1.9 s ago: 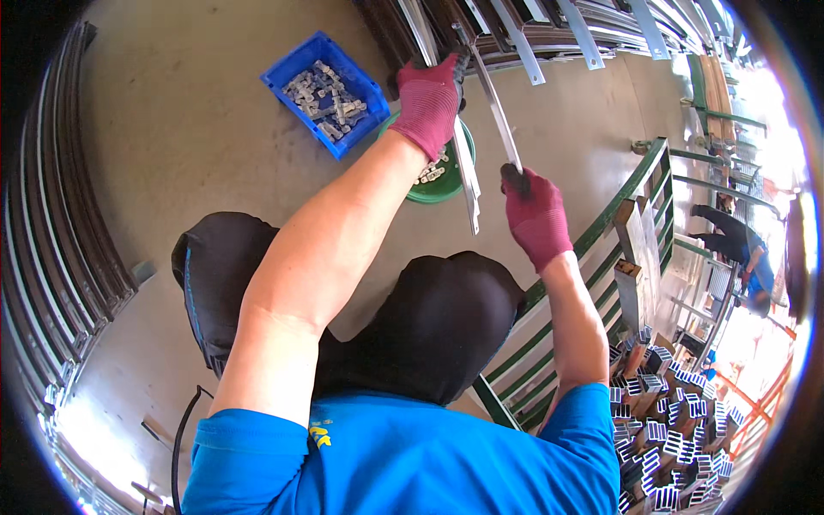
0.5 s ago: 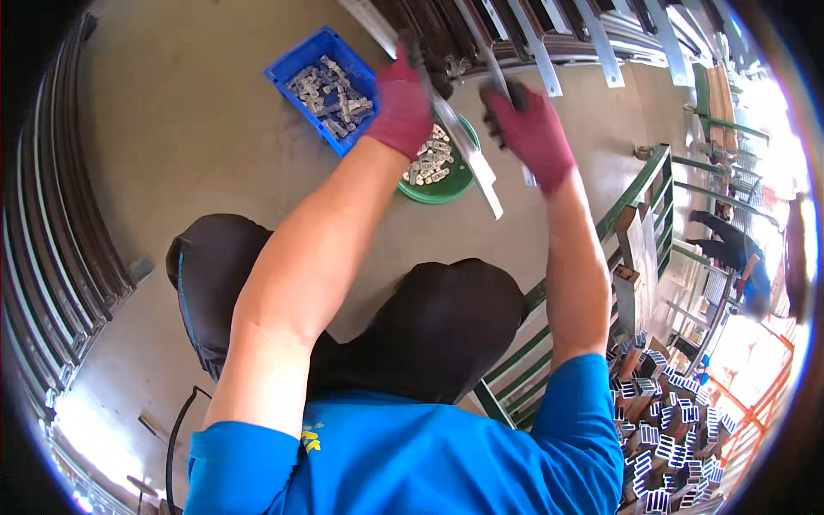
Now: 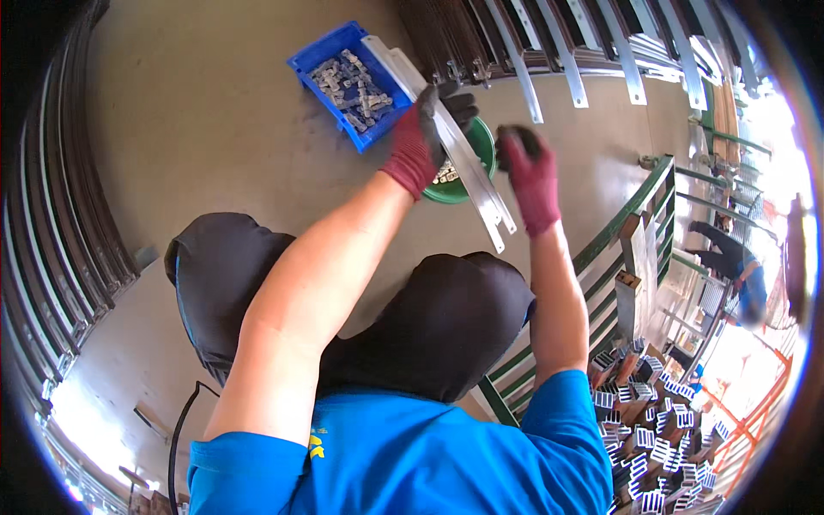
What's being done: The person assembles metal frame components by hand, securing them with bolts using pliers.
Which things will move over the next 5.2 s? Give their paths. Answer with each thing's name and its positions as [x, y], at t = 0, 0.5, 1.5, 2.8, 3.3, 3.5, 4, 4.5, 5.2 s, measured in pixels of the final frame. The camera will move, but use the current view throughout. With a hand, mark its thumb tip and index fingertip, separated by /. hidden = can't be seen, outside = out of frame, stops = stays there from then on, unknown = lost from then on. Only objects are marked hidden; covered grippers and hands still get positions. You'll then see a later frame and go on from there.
flat silver metal strip: hidden [484, 146] [506, 121] [506, 123] [504, 118] [499, 134] [481, 76] [485, 81] [485, 81]
flat silver metal strip: hidden hidden hidden hidden hidden hidden hidden [446, 132] [469, 120]
flat silver metal strips: [445, 129] [431, 132] [457, 110] [460, 109] [460, 110] [428, 114] [421, 122] [427, 122] [424, 98]
left hand: [429, 83]/[454, 86] [430, 87]/[444, 104] [471, 71]/[472, 84] [480, 71]/[475, 88] [475, 69]/[470, 81] [414, 63]/[432, 73] [419, 91]/[428, 93] [436, 103]/[445, 106] [439, 77]/[434, 82]
right hand: [500, 132]/[496, 128] [497, 187]/[501, 190] [511, 170]/[517, 155] [508, 176]/[512, 152] [500, 143]/[502, 130] [503, 168]/[507, 154] [487, 110]/[490, 113] [451, 157]/[451, 159] [481, 167]/[486, 156]

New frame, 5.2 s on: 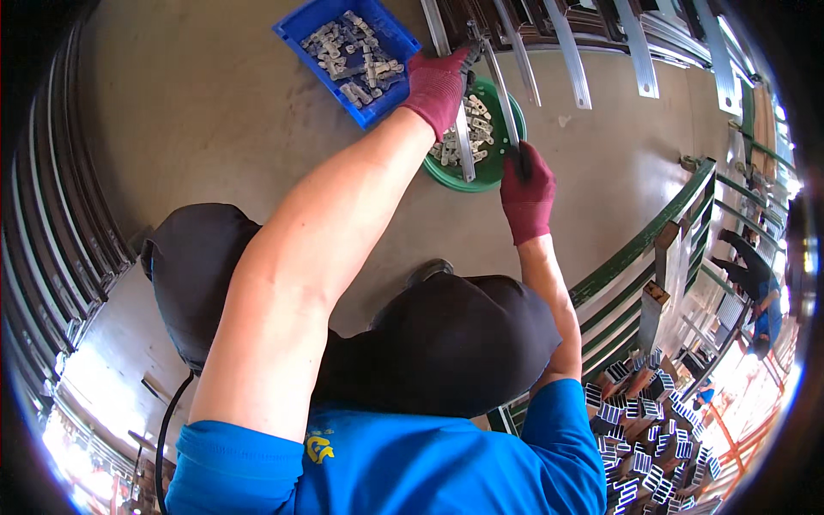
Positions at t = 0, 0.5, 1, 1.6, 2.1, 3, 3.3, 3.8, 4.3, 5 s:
flat silver metal strip: [503, 100] [508, 100] [510, 105] [520, 105] [520, 104] [521, 100] [511, 118] [516, 113] stops
flat silver metal strips: [451, 71] [459, 79] [475, 77] [480, 78] [481, 79] [473, 74] [468, 71] [468, 71] [465, 71] [475, 76]
left hand: [470, 47]/[463, 54] [476, 54]/[469, 53] [483, 52]/[472, 50] [491, 47]/[489, 69] [478, 49]/[475, 53] [487, 45]/[489, 66] [489, 48]/[487, 58] [487, 44]/[481, 54] [488, 42]/[483, 56] [489, 45]/[494, 56]
right hand: [513, 158]/[521, 146] [522, 161]/[528, 148] [510, 164]/[519, 151] [519, 162]/[526, 150] [515, 156]/[520, 144] [527, 158]/[533, 144] [500, 125]/[508, 103] [509, 128]/[513, 106] [505, 123]/[507, 106] [511, 117]/[518, 98]

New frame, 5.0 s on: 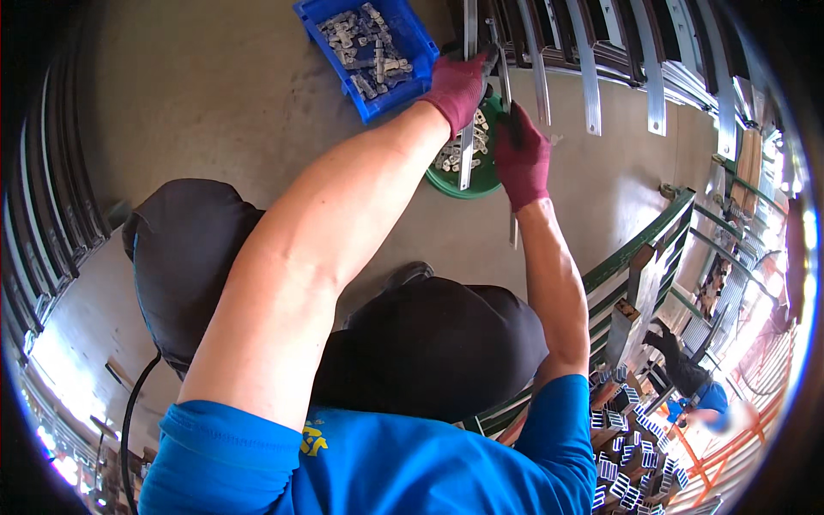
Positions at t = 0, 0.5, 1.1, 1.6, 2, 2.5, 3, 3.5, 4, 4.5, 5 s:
flat silver metal strip: [507, 113] [486, 89] [496, 55] stops
flat silver metal strip: hidden hidden hidden [431, 129] [441, 136] [497, 142] [488, 133] [485, 124] [489, 120] [483, 121] [479, 117]
flat silver metal strips: [470, 77] [430, 67] [439, 95] [397, 77] [397, 108] [347, 142] [302, 179] stops
left hand: [487, 48]/[489, 60] [436, 31]/[434, 31] [437, 68]/[443, 67] [398, 30]/[407, 34] [378, 11]/[377, 20] [356, 1]/outside [460, 75]/[451, 51] [463, 62]/[452, 50] [465, 62]/[451, 49] [473, 68]/[461, 57] [471, 90]/[460, 57]
right hand: [501, 121]/[509, 103] [488, 149]/[492, 144] [442, 136]/[449, 127] [442, 176]/[441, 181] [451, 182]/[444, 187] [484, 189]/[479, 182] [484, 183]/[480, 177] [483, 181]/[484, 171] [491, 175]/[490, 167] [482, 176]/[485, 167] [480, 177]/[483, 175]

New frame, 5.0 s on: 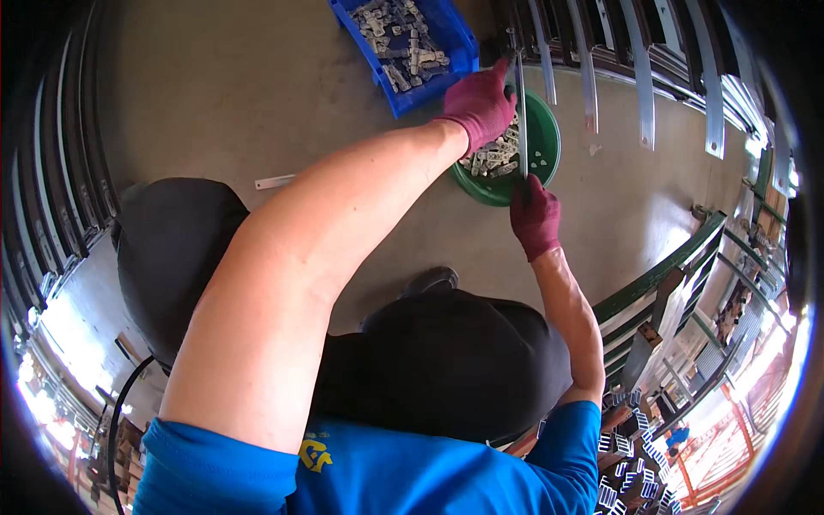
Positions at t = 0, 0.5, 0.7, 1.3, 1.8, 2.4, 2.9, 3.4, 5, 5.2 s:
flat silver metal strip: [523, 124] [524, 112] [525, 67] [527, 64] [527, 64] [527, 64] [527, 64] [527, 64] [521, 64] [520, 64]
green plastic bowl: [502, 145] [502, 145] [502, 145] [502, 171] [496, 188] [497, 195] stops
handful of small metal latches: [491, 147] [491, 147] [491, 147] [491, 147] [495, 181] [505, 192] [541, 209] [544, 206] [499, 200] [500, 200]
left hand: [515, 95]/[504, 59] [500, 101]/[488, 69] [468, 117]/[471, 88] [456, 158]/[453, 120] [461, 166]/[455, 148] [472, 160]/[465, 130] [516, 162]/[535, 173] [510, 162]/[535, 171] [499, 174]/[517, 183] [499, 172]/[518, 183]
right hand: [516, 187]/[520, 186] [517, 158]/[521, 163] [515, 106]/[520, 116] [507, 85]/[504, 89] [463, 201]/[493, 152] [490, 189]/[503, 170] [511, 206]/[535, 196] [507, 214]/[533, 199] [517, 113]/[528, 116] [517, 112]/[528, 118]

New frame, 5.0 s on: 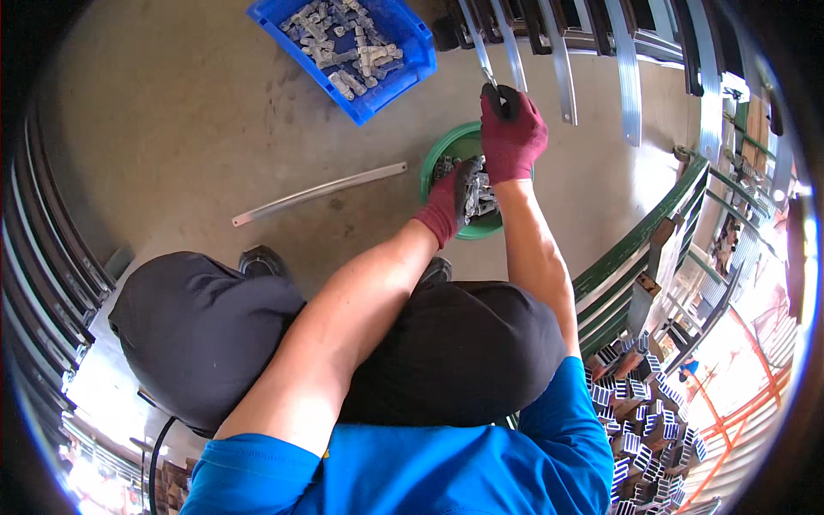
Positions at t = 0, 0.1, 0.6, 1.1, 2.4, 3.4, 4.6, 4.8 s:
flat silver metal strip: [511, 45] [511, 45] [511, 45] [511, 45] [511, 45] [513, 26] hidden hidden
flat silver metal strip: [480, 46] [479, 47] [463, 13] hidden hidden hidden hidden hidden
small metal latch: [493, 85] [494, 85] [478, 44] hidden hidden hidden hidden hidden
small metal latch: hidden hidden hidden hidden [518, 136] [521, 47] hidden hidden
left hand: [474, 156]/[494, 161] [475, 155]/[495, 161] [478, 155]/[501, 157] [483, 149]/[504, 155] [478, 140]/[492, 158] [484, 142]/[499, 157] stops
right hand: [483, 93]/[496, 94] [483, 92]/[496, 96] [475, 45]/[483, 46] [506, 101]/[516, 90] [521, 158]/[531, 138] [508, 54]/[514, 65] [509, 186]/[517, 164] [520, 185]/[528, 168]

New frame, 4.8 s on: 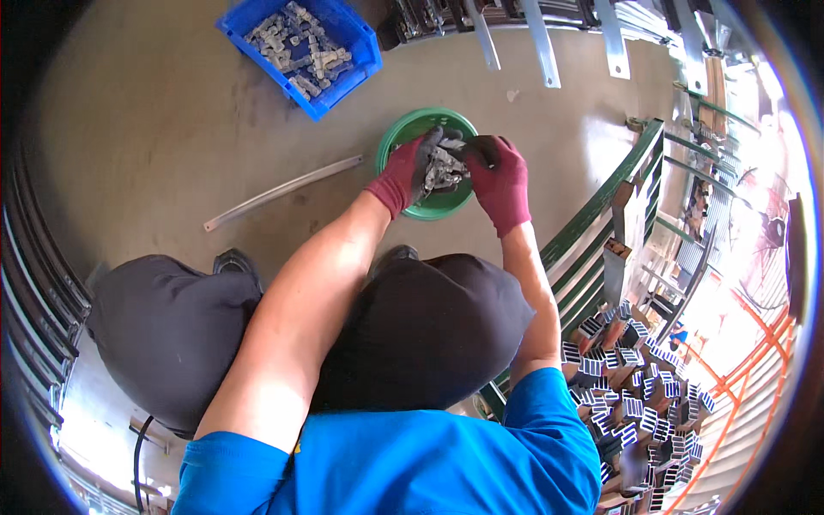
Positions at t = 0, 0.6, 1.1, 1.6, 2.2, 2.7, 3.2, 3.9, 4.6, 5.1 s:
flat silver metal strip: [541, 39] [541, 39] [541, 39] [541, 39] [541, 39] [541, 39] [541, 39] [541, 39] [538, 30] outside
flat silver metal strip: [483, 31] [474, 30] [472, 4] hidden hidden hidden hidden hidden hidden hidden
handful of small metal latches: [443, 167] [434, 168] [440, 169] [450, 163] [459, 176] [450, 172] stops
small metal latch: [456, 144] [489, 76] [485, 33] stops
small metal latch: hidden hidden hidden hidden [491, 134] [563, 117] [546, 98] [542, 93] [548, 92] [521, 9]
left hand: [434, 127]/[456, 138] [427, 128]/[449, 139] [429, 129]/[453, 140] [442, 122]/[464, 134] [457, 123]/[477, 147] [441, 121]/[468, 145] [440, 122]/[465, 145] [444, 123]/[469, 146] stops
right hand: [467, 157]/[472, 141] [492, 96]/[503, 95] [475, 46]/[484, 60] [500, 87]/[507, 80] [493, 145]/[494, 134] [555, 126]/[573, 111] [541, 112]/[556, 114] [540, 114]/[555, 113] [550, 106]/[555, 117] [520, 9]/[532, 20]

